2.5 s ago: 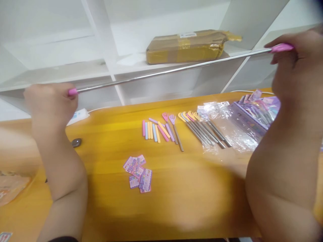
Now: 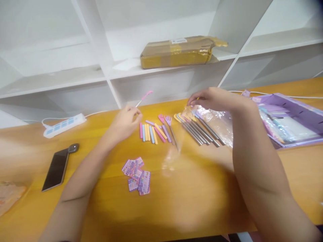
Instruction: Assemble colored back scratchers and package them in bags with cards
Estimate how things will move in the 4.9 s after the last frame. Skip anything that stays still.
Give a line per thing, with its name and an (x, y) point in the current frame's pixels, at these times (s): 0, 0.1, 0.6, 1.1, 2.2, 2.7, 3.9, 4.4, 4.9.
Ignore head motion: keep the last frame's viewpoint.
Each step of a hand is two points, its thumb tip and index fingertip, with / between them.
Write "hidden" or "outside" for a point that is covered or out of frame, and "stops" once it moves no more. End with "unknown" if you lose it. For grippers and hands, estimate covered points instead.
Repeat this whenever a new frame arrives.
pink telescopic back scratcher with handle: (137, 106) (155, 122) (162, 108) (156, 108) hidden (168, 120) (149, 106) (134, 109) (128, 108)
clear plastic bag: hidden (163, 136) (154, 101) (145, 101) (67, 75) (70, 90) (75, 93) (94, 102) (101, 103)
left hand: (140, 115)/(142, 118) (158, 124)/(158, 137) (164, 127)/(164, 132) (167, 130)/(167, 134) (128, 98)/(117, 100) (130, 99)/(122, 106) (128, 98)/(123, 97) (143, 106)/(138, 106) (142, 105)/(138, 106)

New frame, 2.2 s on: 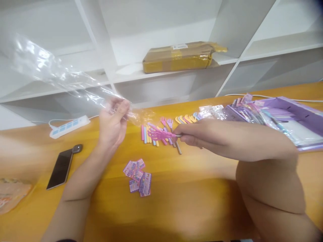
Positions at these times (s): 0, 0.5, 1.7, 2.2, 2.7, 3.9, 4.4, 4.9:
pink telescopic back scratcher with handle: hidden (169, 122) (150, 108) (136, 112) (130, 110) (129, 106) (135, 107) (133, 111)
clear plastic bag: (76, 81) (78, 94) (82, 97) (99, 105) (105, 105) (129, 105) (132, 104) (124, 103)
left hand: (131, 102)/(120, 103) (132, 102)/(124, 108) (130, 101)/(126, 101) (145, 109)/(140, 109) (143, 108)/(140, 108) (147, 109)/(144, 107) (156, 120)/(159, 125) (167, 135)/(164, 131)

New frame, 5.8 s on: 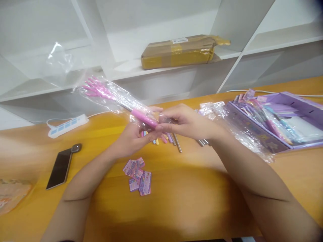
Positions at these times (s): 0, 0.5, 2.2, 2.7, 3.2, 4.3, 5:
pink telescopic back scratcher with handle: (124, 106) (123, 106) (142, 135) (143, 136) (141, 138) (147, 145) (155, 146)
clear plastic bag: (106, 93) (104, 93) (140, 127) (140, 127) (138, 128) (147, 139) (155, 139)
left hand: (164, 136)/(161, 135) (163, 135)/(166, 130) (143, 112)/(137, 106) (134, 101)/(128, 101) (130, 99)/(123, 96) (151, 128)/(150, 125) (132, 123)/(159, 122)
right hand: (154, 131)/(162, 137) (154, 128)/(167, 136) (154, 152)/(164, 152) (148, 181)/(152, 172) (144, 178)/(146, 170) unknown

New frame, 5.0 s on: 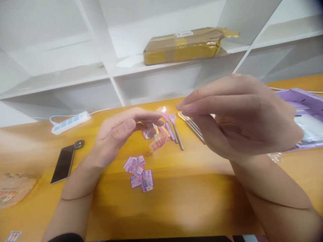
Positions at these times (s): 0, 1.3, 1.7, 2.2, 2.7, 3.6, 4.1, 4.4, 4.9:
pink telescopic back scratcher with handle: (158, 143) (162, 144) (161, 148) (164, 149) (163, 147) (160, 144) (159, 144) (159, 142) (152, 137)
clear plastic bag: (157, 135) (161, 139) (161, 142) (163, 145) (162, 144) (160, 141) (158, 142) (158, 139) (152, 135)
purple printed card: hidden hidden (164, 124) (164, 131) (161, 130) (158, 134) (155, 137) (155, 134) (150, 120)
left hand: (134, 119)/(162, 118) (134, 119)/(166, 118) (136, 119)/(165, 123) (150, 133)/(161, 123) (154, 129)/(165, 121) (149, 126)/(157, 114) (149, 126)/(157, 115) (148, 125)/(156, 113) (138, 111)/(145, 97)

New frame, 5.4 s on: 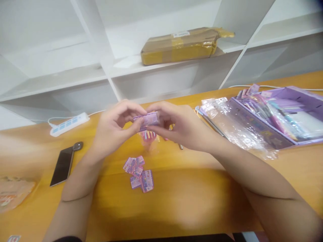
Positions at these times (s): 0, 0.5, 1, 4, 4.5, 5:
left hand: (149, 122)/(145, 115) (151, 128)/(147, 113) (149, 127)/(149, 114) (145, 125)/(148, 115) (146, 120)/(143, 124) (143, 123)/(137, 125)
right hand: (146, 131)/(143, 117) (152, 125)/(149, 123) (157, 127)/(153, 121) unknown

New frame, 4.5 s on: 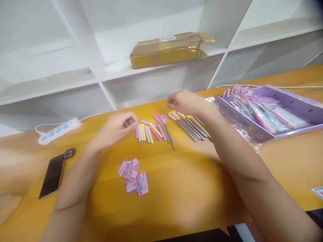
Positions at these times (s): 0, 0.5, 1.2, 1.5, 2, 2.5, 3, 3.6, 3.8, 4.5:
pink claw head on metal rod: (161, 126) (161, 126) (161, 126) (163, 126) (165, 125) (187, 85) (220, 65) (191, 74) (183, 76) (156, 95)
pink handle grip: (137, 132) (137, 132) (137, 131) (135, 133) (129, 129) (115, 113) hidden hidden hidden hidden
left hand: (138, 123)/(136, 127) (136, 125)/(131, 128) (137, 129)/(131, 131) (135, 133)/(132, 132) (130, 132)/(127, 133) (119, 116)/(124, 115) (117, 124)/(132, 120) (118, 118)/(129, 111) (116, 116)/(127, 110) (114, 111)/(118, 108)
right hand: (168, 104)/(169, 106) (162, 121)/(165, 118) (159, 125)/(161, 120) unknown

